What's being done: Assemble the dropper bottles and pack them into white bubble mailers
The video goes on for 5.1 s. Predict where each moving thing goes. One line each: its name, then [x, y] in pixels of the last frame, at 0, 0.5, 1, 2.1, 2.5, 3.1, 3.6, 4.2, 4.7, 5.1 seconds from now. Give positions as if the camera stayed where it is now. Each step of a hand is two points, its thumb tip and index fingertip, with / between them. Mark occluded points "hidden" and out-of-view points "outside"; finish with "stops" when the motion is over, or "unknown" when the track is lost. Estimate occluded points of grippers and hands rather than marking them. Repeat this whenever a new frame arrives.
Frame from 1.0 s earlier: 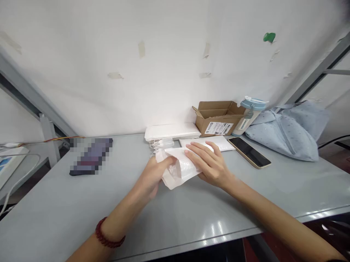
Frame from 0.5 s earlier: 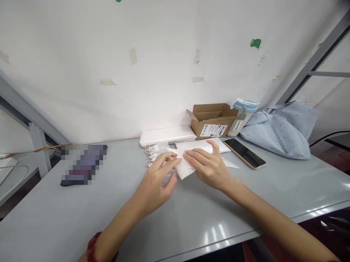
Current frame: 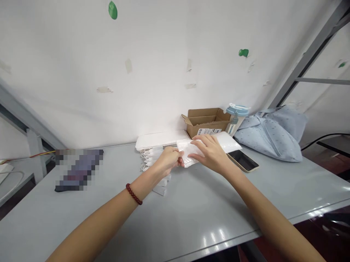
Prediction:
white bubble mailer: [208, 147] [201, 150] [194, 149] stops
white bubble mailer: [163, 139] [163, 139] [166, 137] [176, 148] [164, 153] [181, 181] [184, 180] [188, 157] [191, 157] [192, 158]
left hand: [185, 153]/[184, 157] [174, 150]/[176, 151] [172, 142]/[171, 138] [156, 156]/[164, 151] [144, 162]/[143, 167] [160, 170]/[160, 176] [163, 174]/[163, 180] [139, 161]/[144, 157] [143, 162]/[147, 148] [137, 163]/[141, 145]
right hand: [190, 153]/[191, 145] [193, 159]/[184, 152] [190, 155]/[178, 151] [194, 150]/[185, 148] [193, 154]/[190, 151] [177, 197]/[170, 158] [177, 196]/[163, 165] [184, 165]/[179, 148] stops

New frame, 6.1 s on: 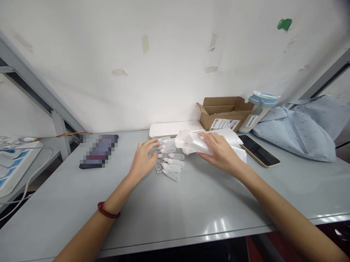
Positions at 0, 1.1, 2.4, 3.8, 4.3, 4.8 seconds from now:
small translucent dropper bottle: [168, 143] [167, 140] [171, 150] hidden hidden hidden
small translucent dropper bottle: [173, 168] [173, 168] [173, 168] [173, 169] [170, 166] [157, 152]
left hand: [154, 153]/[162, 145] [156, 153]/[162, 141] [165, 156]/[171, 150] [176, 176]/[179, 165] [169, 167]/[173, 164] [154, 153]/[151, 148]

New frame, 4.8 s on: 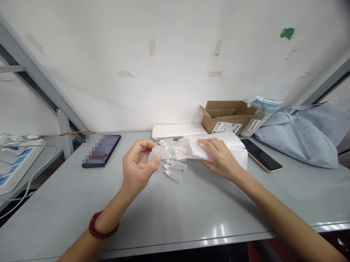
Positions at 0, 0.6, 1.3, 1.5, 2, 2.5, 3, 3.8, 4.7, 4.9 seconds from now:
white bubble mailer: [210, 151] [209, 152] [207, 155] [207, 156] [203, 168] [202, 165] [209, 165] [219, 177] [227, 172] [226, 173]
small translucent dropper bottle: [162, 153] [170, 149] [177, 155] hidden hidden hidden hidden hidden hidden hidden
left hand: [159, 154]/[156, 149] [166, 150]/[164, 149] [179, 161]/[180, 157] [177, 158]/[170, 150] [182, 170]/[173, 173] [179, 157]/[182, 157] [179, 165]/[186, 160] [195, 174]/[190, 180] [196, 169]/[194, 177] [176, 134]/[176, 136]
right hand: [201, 156]/[196, 143] [202, 156]/[197, 143] [200, 160]/[193, 148] [199, 161]/[193, 149] [195, 172]/[182, 164] [193, 169]/[183, 157] [195, 170]/[183, 164] [195, 165]/[205, 164] [197, 162]/[196, 158] [196, 162]/[196, 161]

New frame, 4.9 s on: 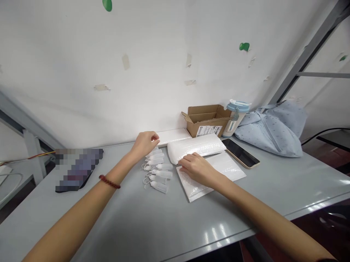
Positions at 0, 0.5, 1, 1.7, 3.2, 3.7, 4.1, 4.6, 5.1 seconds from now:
white bubble mailer: [167, 136] [167, 134] [179, 153] [177, 151] [194, 154] [195, 153] [195, 154] [193, 159] [194, 155]
small translucent dropper bottle: [165, 167] [165, 167] [165, 167] [165, 167] [165, 167] [163, 173] [154, 166] [159, 164] hidden
left hand: [159, 143]/[160, 144] [159, 138]/[159, 142] [166, 163]/[171, 163] [149, 157]/[152, 161] [154, 170]/[156, 172] [152, 170]/[157, 169] [146, 162]/[148, 164] [152, 164]/[157, 166] [155, 168]/[154, 174]
right hand: [181, 168]/[182, 167] [183, 159]/[184, 162] [189, 155]/[182, 157] [182, 160]/[181, 143] [186, 161]/[180, 151] [186, 162]/[181, 150] [186, 161]/[182, 150] [182, 167]/[176, 157] [184, 162]/[179, 152]

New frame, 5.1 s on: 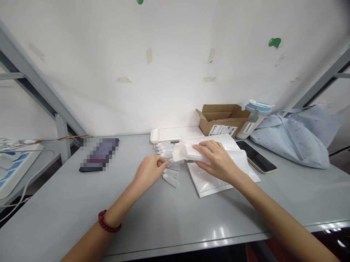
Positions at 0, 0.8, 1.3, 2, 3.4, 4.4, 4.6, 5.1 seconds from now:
white bubble mailer: [208, 153] [207, 152] [207, 161] [209, 152] [208, 161] [205, 158] [205, 159] [203, 162]
small translucent dropper bottle: [173, 166] [171, 148] [175, 160] hidden hidden hidden hidden hidden
small translucent dropper bottle: hidden [172, 167] [172, 167] [172, 167] [173, 160] [181, 159] [183, 162] hidden
left hand: [168, 161]/[166, 166] [164, 149]/[165, 154] [171, 159]/[173, 164] [163, 173]/[164, 176] [167, 159]/[169, 161] [176, 162]/[177, 162] [179, 165]/[177, 164] [179, 163]/[182, 164]
right hand: [197, 159]/[193, 149] [197, 158]/[194, 148] [193, 165]/[186, 156] [197, 157]/[195, 147] [195, 173]/[190, 149] [200, 169]/[191, 148] [199, 171]/[192, 150] [202, 172]/[196, 150]

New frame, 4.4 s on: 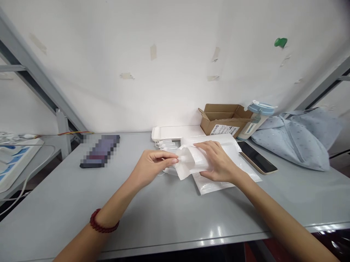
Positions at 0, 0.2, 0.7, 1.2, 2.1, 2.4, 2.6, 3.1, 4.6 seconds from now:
white bubble mailer: [207, 157] [207, 158] [206, 161] [205, 163] [204, 166] [203, 169] [202, 170] [201, 159] [225, 167]
left hand: [178, 160]/[179, 160] [181, 163]/[178, 162] [181, 161]/[184, 163] [180, 162]/[185, 164] [184, 180]/[185, 185] [186, 180]/[184, 186] [190, 186]/[186, 187] [180, 158]/[179, 169] [168, 137]/[170, 140]

